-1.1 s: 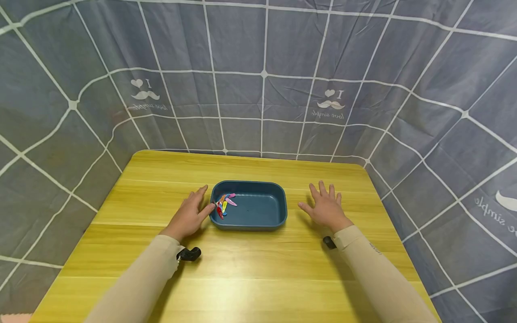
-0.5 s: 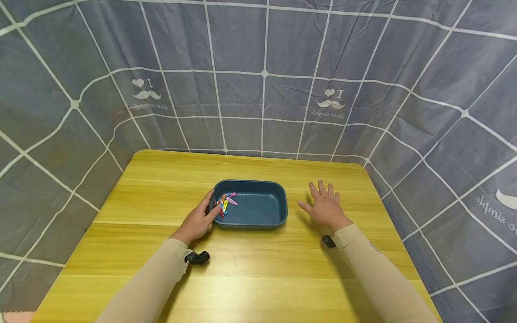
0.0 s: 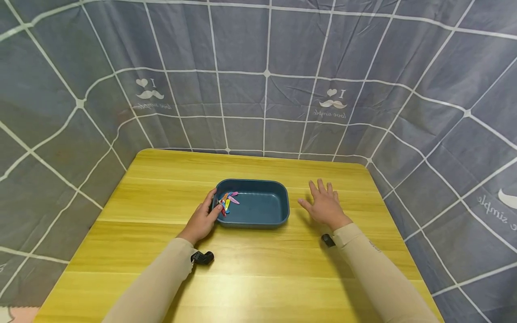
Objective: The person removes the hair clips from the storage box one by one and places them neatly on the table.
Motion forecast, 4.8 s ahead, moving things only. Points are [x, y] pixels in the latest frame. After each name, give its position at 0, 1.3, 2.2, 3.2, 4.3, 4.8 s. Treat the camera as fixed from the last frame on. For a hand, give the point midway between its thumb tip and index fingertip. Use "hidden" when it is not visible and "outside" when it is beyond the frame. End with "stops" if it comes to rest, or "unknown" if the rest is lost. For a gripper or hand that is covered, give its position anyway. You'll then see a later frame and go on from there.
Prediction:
right hand: [303, 190] [265, 179] [228, 187] [225, 205] stops

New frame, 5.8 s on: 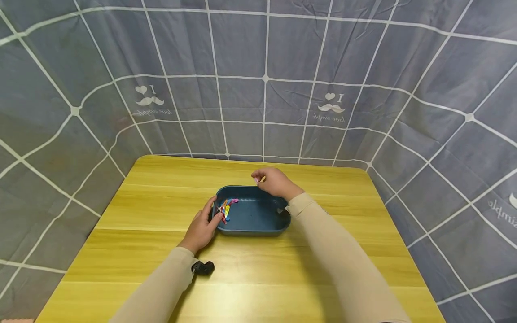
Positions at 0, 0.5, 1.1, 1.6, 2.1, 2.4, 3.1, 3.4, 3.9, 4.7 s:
light pink hair clip: [258, 181] [287, 178] [297, 191] [297, 198] stops
right hand: [251, 181] [282, 178] [293, 189] [292, 198] [293, 199] [293, 199] [293, 200] [293, 200] [293, 198] [283, 179]

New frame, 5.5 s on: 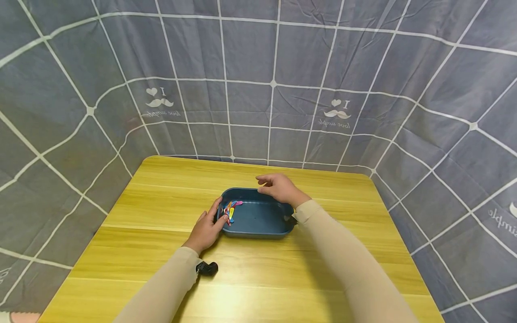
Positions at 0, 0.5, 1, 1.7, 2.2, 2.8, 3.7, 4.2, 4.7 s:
right hand: [254, 184] [240, 190] [231, 194] [225, 203] [225, 211] stops

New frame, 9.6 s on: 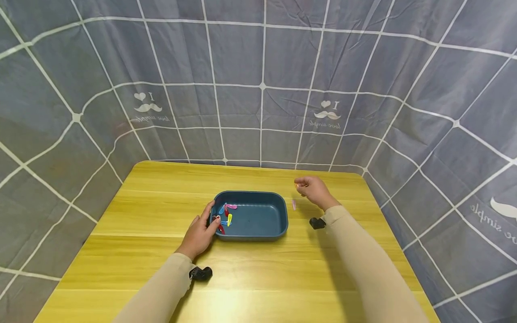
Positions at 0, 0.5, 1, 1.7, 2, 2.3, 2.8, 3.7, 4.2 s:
orange hair clip: [299, 186] [301, 194] [300, 201] stops
right hand: [293, 185] [298, 194] [296, 201] [296, 203] [295, 203] [295, 204] [296, 204] [296, 202] [297, 190]

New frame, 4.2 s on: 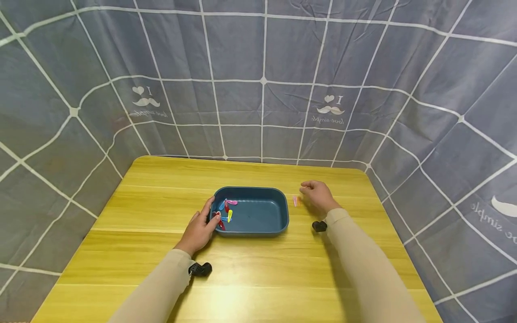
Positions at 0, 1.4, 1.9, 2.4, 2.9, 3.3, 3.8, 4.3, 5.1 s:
right hand: [298, 188] [239, 194] [230, 199] [224, 205] [222, 207] [221, 213] [220, 219] stops

